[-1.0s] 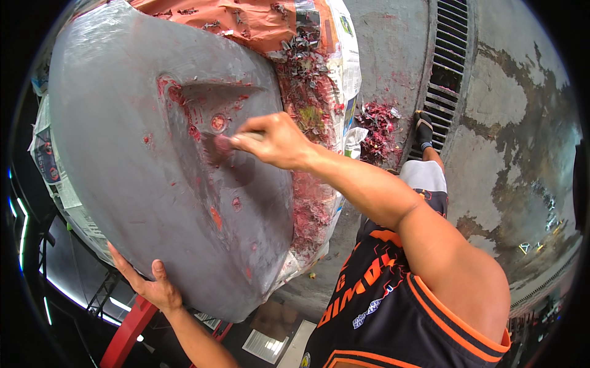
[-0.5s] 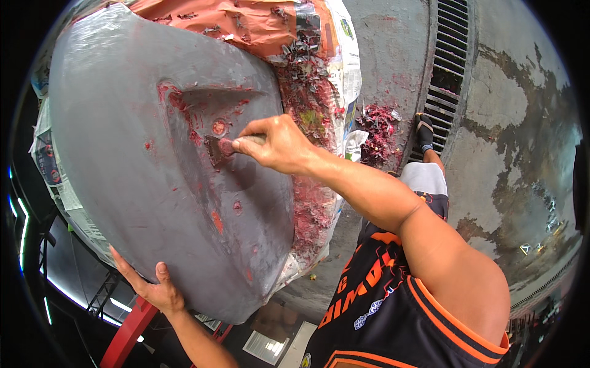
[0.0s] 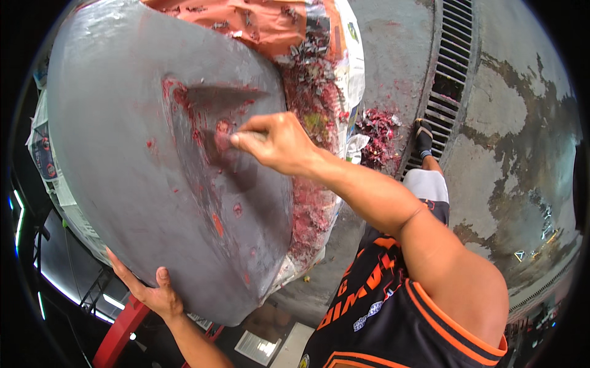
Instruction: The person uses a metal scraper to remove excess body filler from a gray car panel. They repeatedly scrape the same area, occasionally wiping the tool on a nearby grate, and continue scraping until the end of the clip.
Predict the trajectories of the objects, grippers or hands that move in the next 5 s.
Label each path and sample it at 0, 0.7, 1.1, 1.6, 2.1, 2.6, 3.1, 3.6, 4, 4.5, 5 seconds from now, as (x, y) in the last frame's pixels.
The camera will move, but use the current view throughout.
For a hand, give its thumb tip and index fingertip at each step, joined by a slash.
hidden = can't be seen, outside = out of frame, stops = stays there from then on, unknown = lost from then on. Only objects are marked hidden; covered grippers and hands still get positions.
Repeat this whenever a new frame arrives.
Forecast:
metal scraper with wooden handle: (227, 140) (226, 148) (230, 136) (198, 153) (200, 144) (202, 159) (207, 138) (209, 148) (204, 146) (208, 138) (243, 135)
left hand: (161, 265)/(107, 249) (163, 264)/(108, 249) (158, 261)/(106, 246) (160, 251)/(108, 240) (165, 247)/(110, 236) (164, 246)/(108, 236) (160, 246)/(109, 236) (160, 245)/(110, 236) (162, 242)/(109, 233) (162, 232)/(109, 225) (160, 241)/(110, 231)
right hand: (239, 145)/(244, 141) (236, 150)/(238, 144) (240, 138)/(242, 130) (214, 170)/(223, 163) (211, 155)/(220, 149) (214, 161)/(219, 150) (216, 146)/(225, 138) (218, 156)/(226, 149) (212, 156)/(227, 152) (219, 141)/(233, 133) (249, 143)/(251, 127)

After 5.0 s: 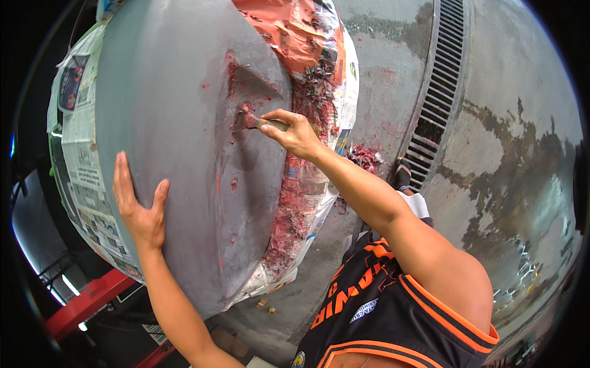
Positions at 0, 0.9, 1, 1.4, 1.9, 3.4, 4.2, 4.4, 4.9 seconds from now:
metal scraper with wooden handle: (256, 122) (250, 125) (248, 122) (250, 125) (262, 122) (247, 112) (261, 109) (256, 111) (316, 118)
left hand: (164, 179)/(123, 152) (161, 192)/(115, 164) (162, 192)/(117, 162) (162, 192)/(116, 164) (160, 195)/(114, 168) (158, 194)/(114, 167) (163, 194)/(116, 167) (161, 195)/(117, 167) (164, 184)/(124, 155)
right hand: (261, 128)/(263, 120) (254, 130)/(256, 122) (254, 126)/(256, 119) (252, 126)/(255, 120) (269, 127)/(269, 121) (253, 118)/(256, 111) (267, 115)/(267, 106) (263, 116)/(264, 109) (318, 132)/(322, 119)

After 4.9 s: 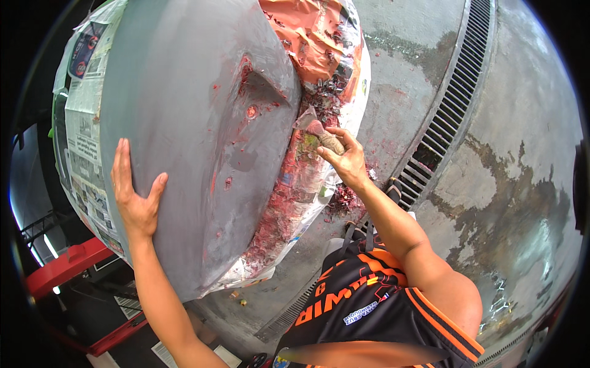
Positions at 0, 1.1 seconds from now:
metal scraper with wooden handle: (319, 132) (416, 157)
left hand: (162, 173)/(127, 139) (163, 146)/(127, 123)
right hand: (318, 146)/(325, 133) (416, 166)/(414, 157)

